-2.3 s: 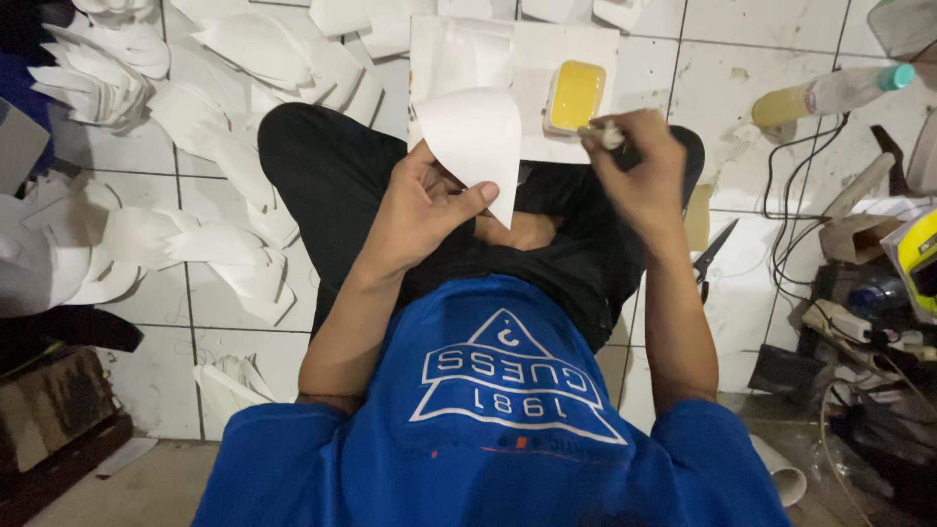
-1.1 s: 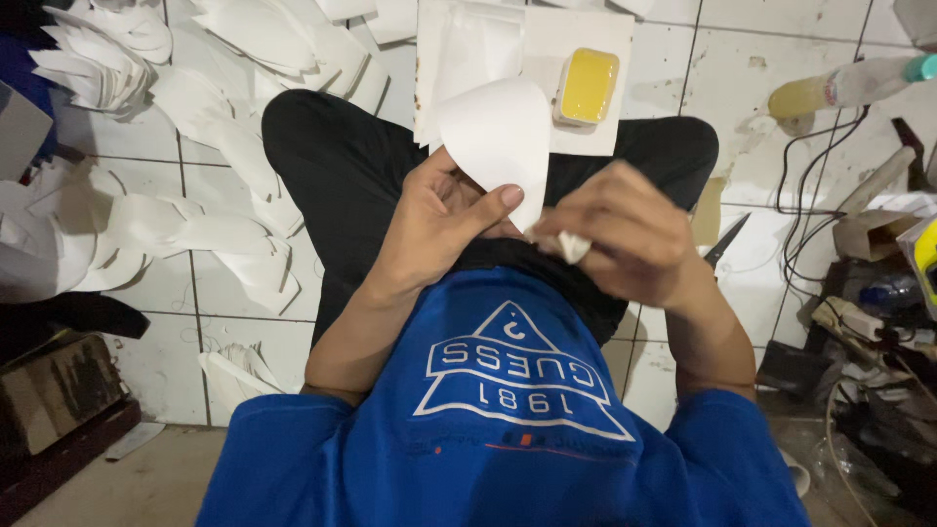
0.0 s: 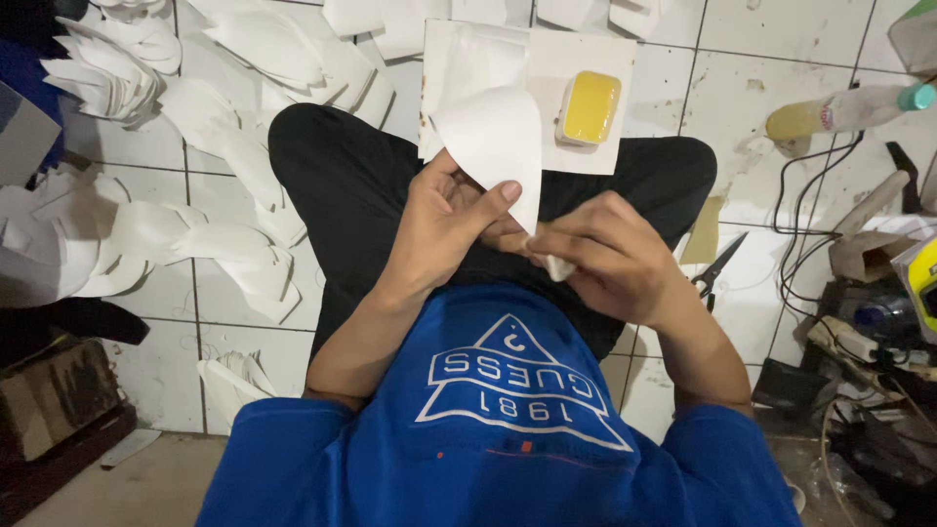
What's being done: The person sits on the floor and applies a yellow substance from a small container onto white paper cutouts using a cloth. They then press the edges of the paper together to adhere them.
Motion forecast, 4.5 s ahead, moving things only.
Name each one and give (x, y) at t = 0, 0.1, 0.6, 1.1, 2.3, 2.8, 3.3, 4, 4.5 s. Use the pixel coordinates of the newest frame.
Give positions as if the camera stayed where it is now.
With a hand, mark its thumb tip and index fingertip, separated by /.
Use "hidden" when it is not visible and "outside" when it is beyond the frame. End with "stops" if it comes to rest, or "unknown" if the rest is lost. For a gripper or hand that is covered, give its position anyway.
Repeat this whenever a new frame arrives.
small rolled cloth applicator: (555, 263) (575, 248) (624, 207) (631, 167) (586, 95) (599, 137) (630, 145) (612, 201) (600, 236)
white paper cutout: (495, 143) (498, 142) outside outside (405, 20) stops
white paper cutout: (483, 59) (483, 59) (483, 59) (483, 59) (483, 59) (486, 98) (488, 144) (551, 266) (555, 260)
left hand: (521, 189)/(505, 154) (521, 187)/(505, 149) outside outside (476, 101)/(438, 71) (463, 83)/(453, 82) (489, 143)/(487, 130) (548, 237)/(554, 208) (543, 219)/(545, 193)
right hand: (541, 254)/(528, 246) (565, 244)/(548, 228) (605, 207)/(612, 202) (619, 167)/(617, 161) (592, 106)/(589, 95) (591, 139)/(602, 131) (609, 147)/(622, 136) (582, 207)/(593, 193) (576, 246)/(578, 234)

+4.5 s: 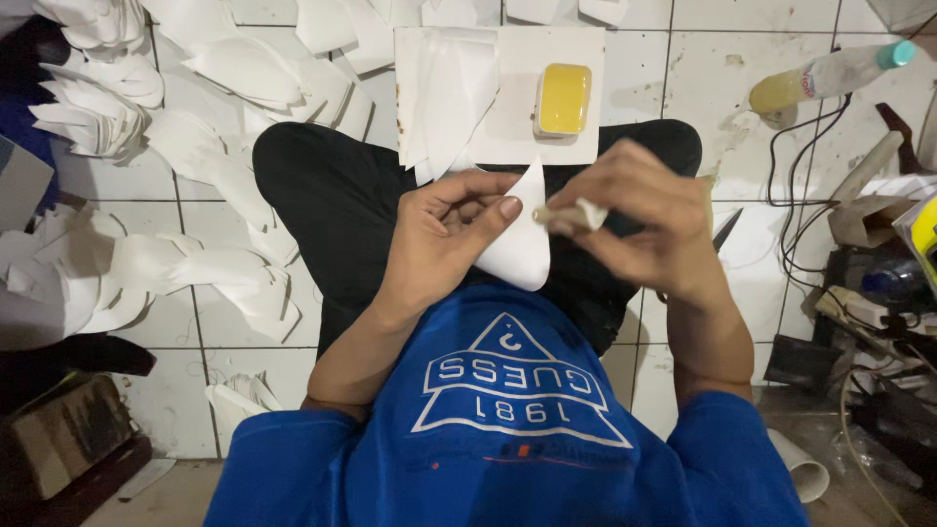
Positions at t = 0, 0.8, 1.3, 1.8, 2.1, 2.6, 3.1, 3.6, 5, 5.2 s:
small rolled cloth applicator: (574, 215) (560, 253) (593, 223) (565, 227) (616, 175) (565, 93) (583, 130) (592, 183) (581, 197) (563, 236)
white paper cutout: (521, 239) (507, 246) (503, 234) (506, 227) (488, 208) (475, 192) (474, 188) (494, 190) (498, 200) (485, 188)
left hand: (518, 204)/(520, 179) (507, 198)/(512, 180) (513, 236)/(508, 185) (513, 204)/(507, 203) (467, 169)/(468, 166) (484, 205)/(484, 176) (491, 196)/(488, 179) (514, 209)/(507, 180) (524, 221)/(511, 193) (510, 198)/(495, 177)
right hand: (551, 228)/(551, 215) (537, 259)/(540, 246) (567, 232)/(565, 217) (551, 236)/(540, 224) (605, 179)/(605, 162) (564, 105)/(568, 98) (572, 139)/(578, 127) (568, 196)/(572, 182) (565, 204)/(561, 190) (549, 245)/(539, 238)

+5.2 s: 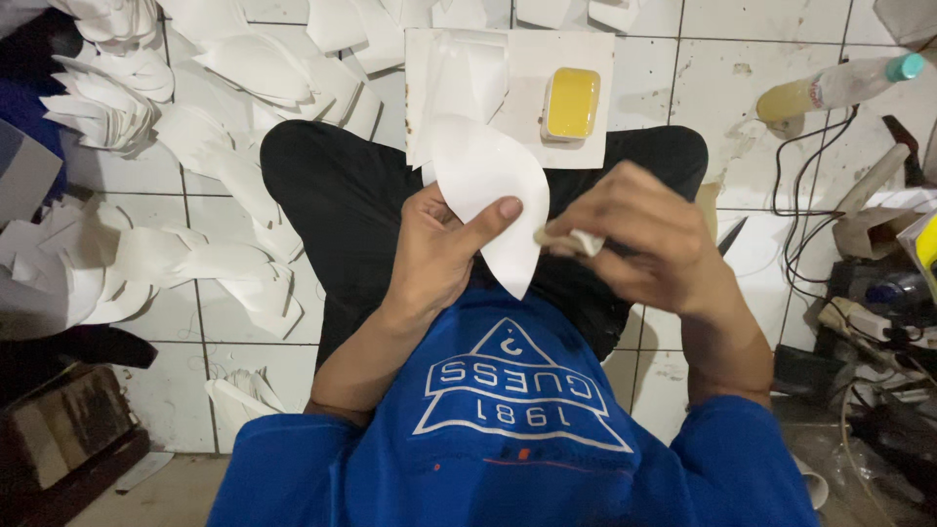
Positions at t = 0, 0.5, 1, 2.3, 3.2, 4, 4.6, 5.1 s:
small rolled cloth applicator: (572, 240) (582, 215) (584, 212) (580, 227) (616, 220) (623, 178) (623, 177) (634, 133)
white paper cutout: (495, 190) (501, 187) (504, 187) (497, 166) (332, 31) outside outside (316, 18)
left hand: (520, 201)/(505, 180) (536, 228)/(524, 191) (526, 231)/(521, 179) (521, 194)/(504, 165) (318, 26)/(292, 15) outside (306, 23)/(299, 15) (276, 19)/outside
right hand: (558, 248)/(549, 241) (564, 219)/(560, 205) (574, 208)/(565, 199) (564, 239)/(561, 228) (597, 225)/(605, 217) (609, 181)/(610, 177) (609, 180)/(612, 177) (621, 137)/(628, 122)

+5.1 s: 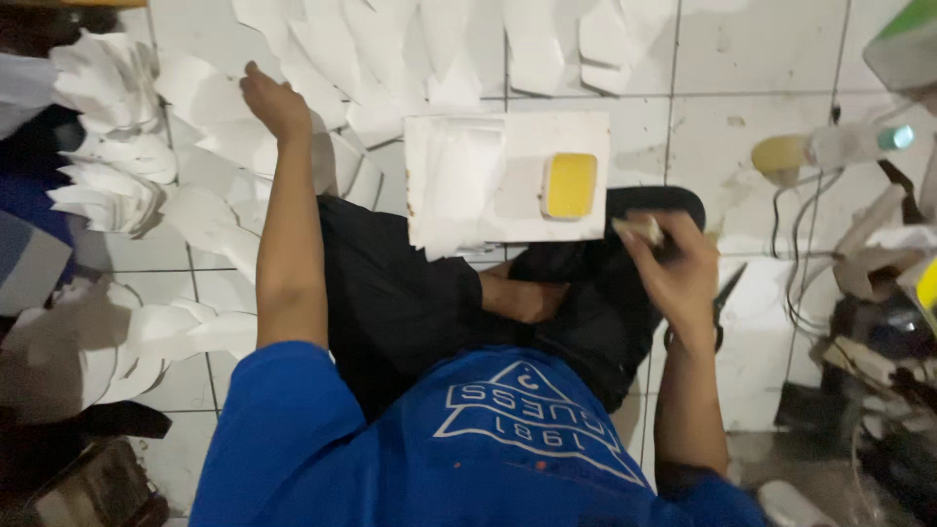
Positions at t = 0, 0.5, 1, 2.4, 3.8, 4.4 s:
small rolled cloth applicator: (640, 230) (579, 174) (606, 200) (587, 227) (586, 387) (588, 407)
white paper cutout: (461, 179) (461, 179) (477, 193) (453, 259) (539, 429) (543, 427)
left hand: (277, 93)/(248, 62) (480, 191)/(436, 167) (465, 189)/(444, 184) (453, 269)/(453, 260) (530, 377)/(537, 337) (532, 378)/(538, 342)
right hand: (627, 233)/(633, 218) (580, 182)/(580, 179) (595, 198)/(603, 197) (582, 235)/(593, 225) (562, 391)/(564, 389) (576, 416)/(570, 394)

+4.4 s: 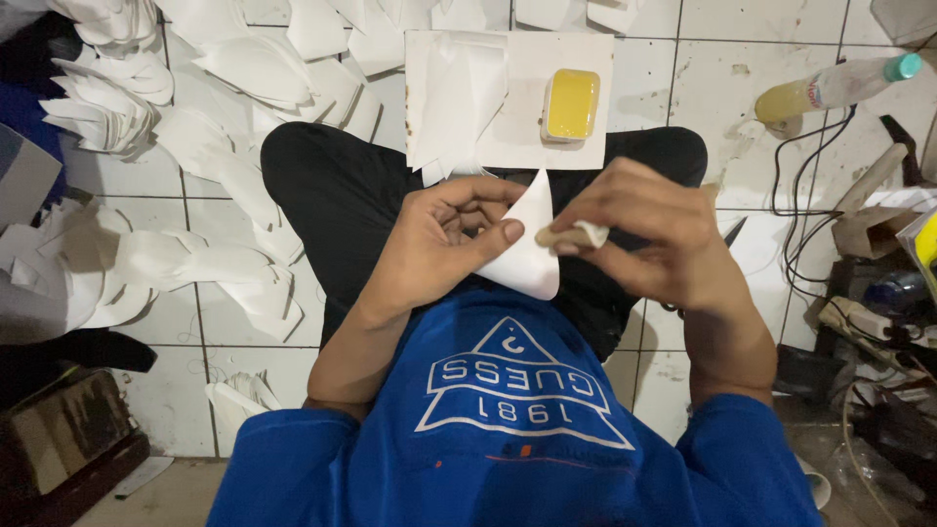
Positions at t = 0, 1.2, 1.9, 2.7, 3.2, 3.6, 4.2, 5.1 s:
small rolled cloth applicator: (574, 234) (572, 210) (581, 224) (586, 266) (600, 101) (576, 99) (593, 141) (566, 207)
white paper cutout: (527, 246) (518, 256) (516, 244) (506, 227) (461, 171) (466, 179) (473, 175) (488, 185)
left hand: (519, 230)/(527, 197) (526, 221)/(542, 214) (528, 260)/(537, 216) (518, 251)/(504, 194) (460, 159)/(454, 125) (476, 187)/(480, 171) (493, 196)/(485, 166) (513, 204)/(498, 172)
right hand: (562, 242)/(556, 223) (564, 212)/(554, 206) (575, 224)/(563, 216) (580, 275)/(566, 257) (584, 107)/(590, 90) (578, 109)/(577, 104) (582, 148)/(592, 134) (546, 223)/(547, 210)

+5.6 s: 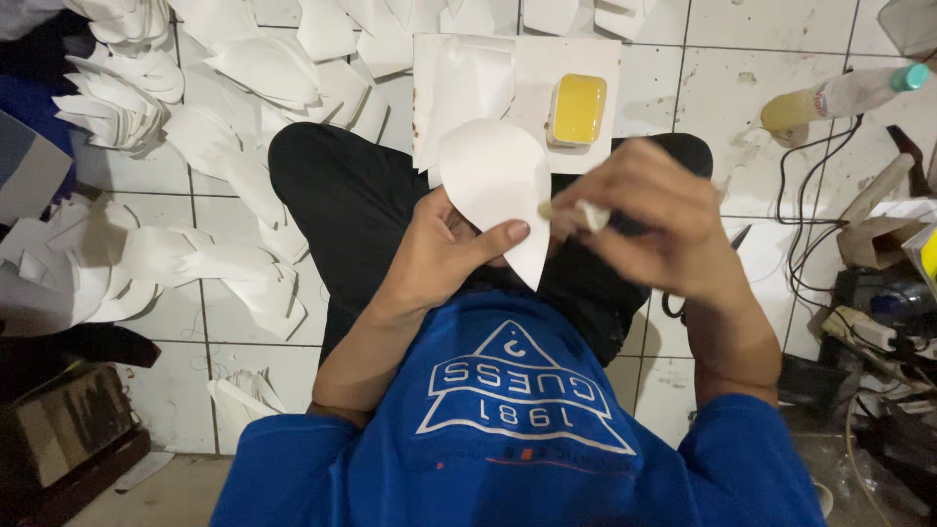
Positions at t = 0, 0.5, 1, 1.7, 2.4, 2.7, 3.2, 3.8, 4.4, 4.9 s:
small rolled cloth applicator: (577, 214) (566, 248) (571, 224) (614, 203) (635, 153) (713, 113) (651, 83) (615, 113) (617, 113) hidden
white paper cutout: (499, 187) (486, 169) (479, 158) (335, 37) outside outside outside hidden hidden hidden
left hand: (521, 232)/(516, 190) (511, 207)/(499, 160) (506, 189)/(486, 150) (339, 43)/(289, 31) (277, 22)/(250, 7) (259, 4)/outside (336, 188)/(329, 169) (475, 184)/(483, 169) (553, 140)/(552, 113) (525, 135)/(537, 110)
right hand: (557, 218)/(553, 207) (564, 250)/(550, 239) (569, 219)/(553, 206) (594, 204)/(605, 196) (624, 155)/(632, 142) (701, 107)/(712, 108) (647, 76)/(650, 71) (620, 114)/(624, 124) (619, 118)/(621, 125) (614, 136)/(614, 129)

